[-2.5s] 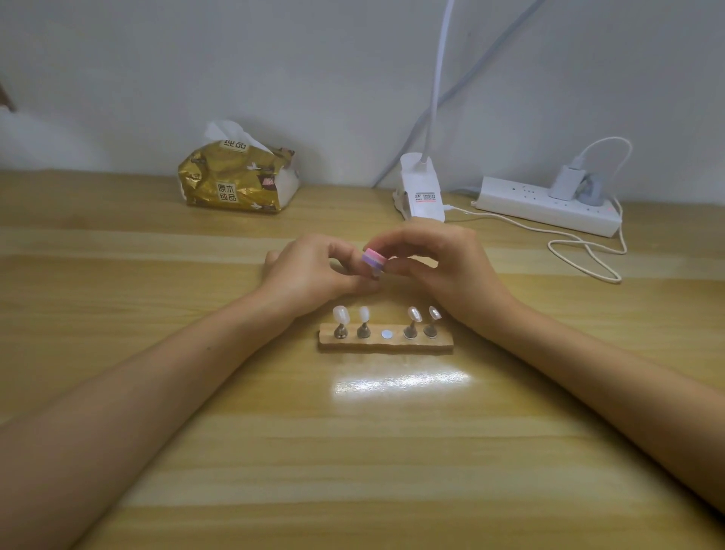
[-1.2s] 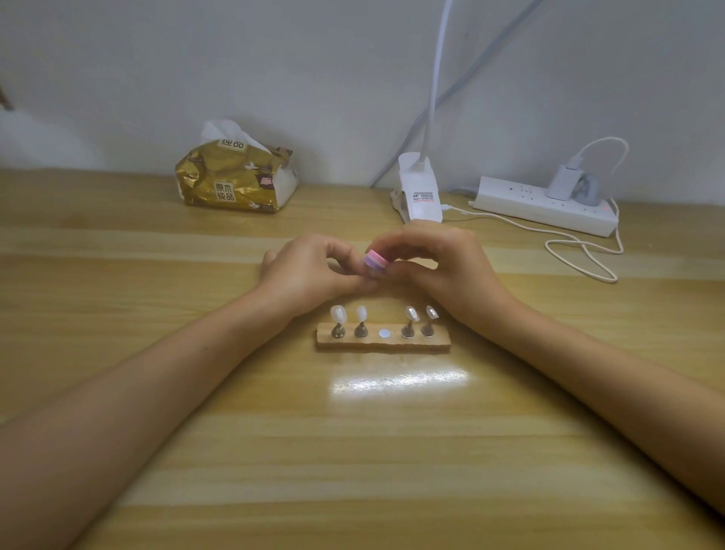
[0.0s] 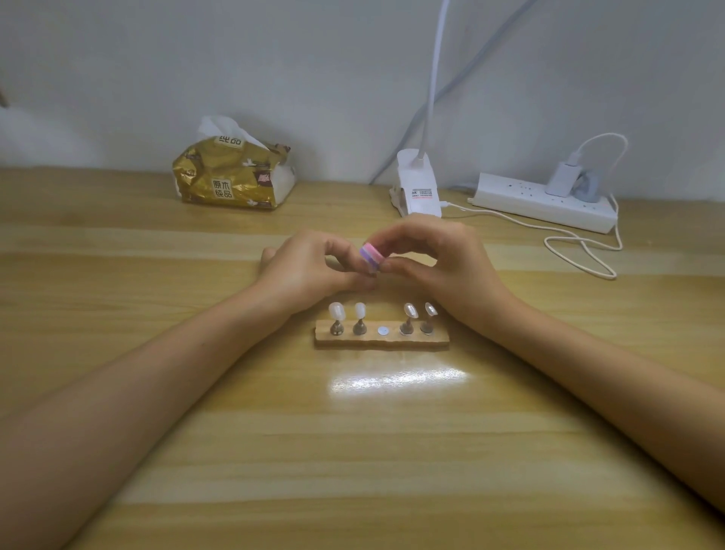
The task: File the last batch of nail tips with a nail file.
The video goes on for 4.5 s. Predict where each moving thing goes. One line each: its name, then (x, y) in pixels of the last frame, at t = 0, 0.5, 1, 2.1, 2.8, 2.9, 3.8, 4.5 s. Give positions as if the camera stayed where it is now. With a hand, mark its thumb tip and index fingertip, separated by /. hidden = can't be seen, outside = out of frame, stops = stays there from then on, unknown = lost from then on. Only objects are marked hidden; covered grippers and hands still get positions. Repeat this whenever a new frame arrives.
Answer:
pink and purple nail buffer: (372, 256) (382, 252) (389, 246) (378, 254) (377, 262) (382, 261) (397, 249) (399, 238)
nail tip on metal stand: hidden (370, 271) (367, 270) (370, 272) (369, 273) (367, 272) (385, 323) (385, 323)
nail tip on metal stand: (408, 319) (408, 319) (408, 319) (408, 319) (408, 319) (408, 319) (408, 319) (402, 269)
left hand: (384, 275)/(372, 271) (379, 278)/(370, 275) (379, 282)/(370, 273) (374, 282)/(371, 275) (374, 282)/(371, 276) (377, 282)/(371, 273) (390, 331)/(385, 321) (413, 275)/(403, 274)
right hand: (382, 262)/(374, 250) (393, 262)/(382, 249) (395, 256)/(389, 238) (379, 267)/(382, 251) (373, 274)/(384, 258) (377, 268)/(387, 257) (396, 264)/(398, 244) (398, 258)/(399, 239)

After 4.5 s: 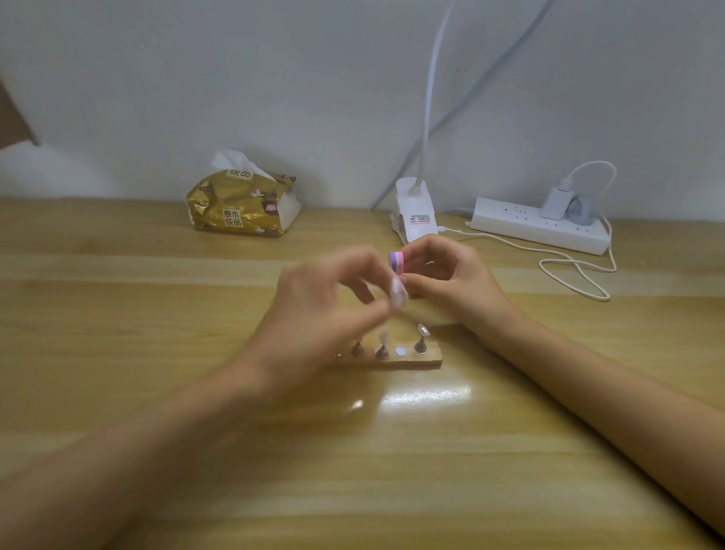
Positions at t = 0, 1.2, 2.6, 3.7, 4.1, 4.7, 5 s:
pink and purple nail buffer: (397, 264) (351, 284) (362, 282) (387, 262) (373, 274) (363, 285) (359, 278)
nail tip on metal stand: (398, 295) hidden (358, 297) stops
left hand: (407, 302)/(398, 301) (366, 308)/(362, 297) (367, 307)/(359, 302) (371, 310)/(364, 293) (365, 305)/(352, 302) stops
right hand: (396, 282)/(397, 264) (364, 292)/(355, 275) (368, 294)/(368, 279) (390, 277)/(387, 258) (375, 287)/(376, 271) (367, 290)/(364, 276) (366, 289)/(361, 275)

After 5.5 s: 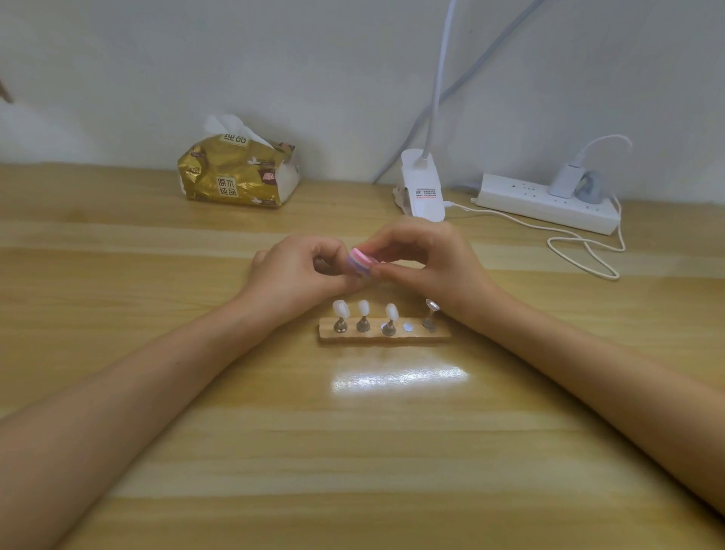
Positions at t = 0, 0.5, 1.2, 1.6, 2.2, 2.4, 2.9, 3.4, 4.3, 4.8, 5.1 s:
pink and purple nail buffer: (360, 262) (360, 258) (356, 257) (367, 255) (393, 248) (395, 248) (392, 250) (394, 249) (394, 251) (379, 263) (379, 264)
nail tip on metal stand: hidden hidden hidden (360, 271) (359, 274) (361, 249) (418, 321) (408, 318) stops
nail tip on metal stand: (431, 315) (431, 315) (431, 315) (431, 315) (431, 315) (431, 315) (431, 315) (428, 316) (383, 282) stops
left hand: (380, 278)/(357, 278) (370, 278)/(357, 278) (379, 279)/(362, 274) (373, 279)/(356, 280) (371, 283)/(360, 277) (370, 259)/(375, 256) (424, 323)/(424, 321) (431, 323)/(426, 309) (379, 292)/(379, 284) (381, 288)/(372, 284) (379, 290)/(372, 284)
right hand: (372, 266)/(366, 253) (370, 270)/(371, 255) (372, 264)/(364, 247) (375, 262)/(367, 246) (399, 262)/(391, 245) (402, 260)/(393, 241) (401, 261)/(392, 243) (403, 260)/(392, 242) (396, 263)/(393, 246) (385, 273)/(384, 258) (386, 275)/(381, 258)

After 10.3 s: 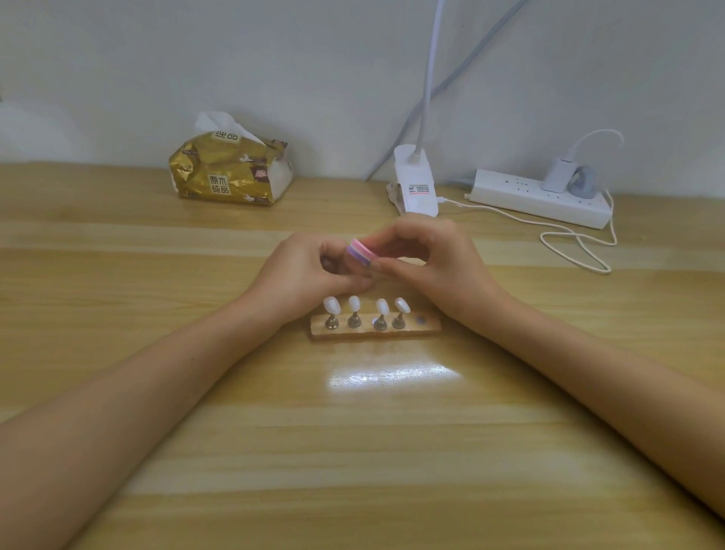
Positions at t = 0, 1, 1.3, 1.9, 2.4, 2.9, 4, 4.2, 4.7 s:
pink and purple nail buffer: (361, 253) (389, 245) (371, 259) (377, 261) (379, 263) (381, 266) (365, 258) (376, 249) (392, 257)
right hand: (376, 264)/(369, 247) (393, 258)/(388, 240) (379, 271)/(375, 255) (381, 268)/(376, 253) (379, 265)/(380, 257) (379, 266)/(382, 258) (375, 264)/(373, 252) (379, 261)/(377, 250) (396, 260)/(392, 250)

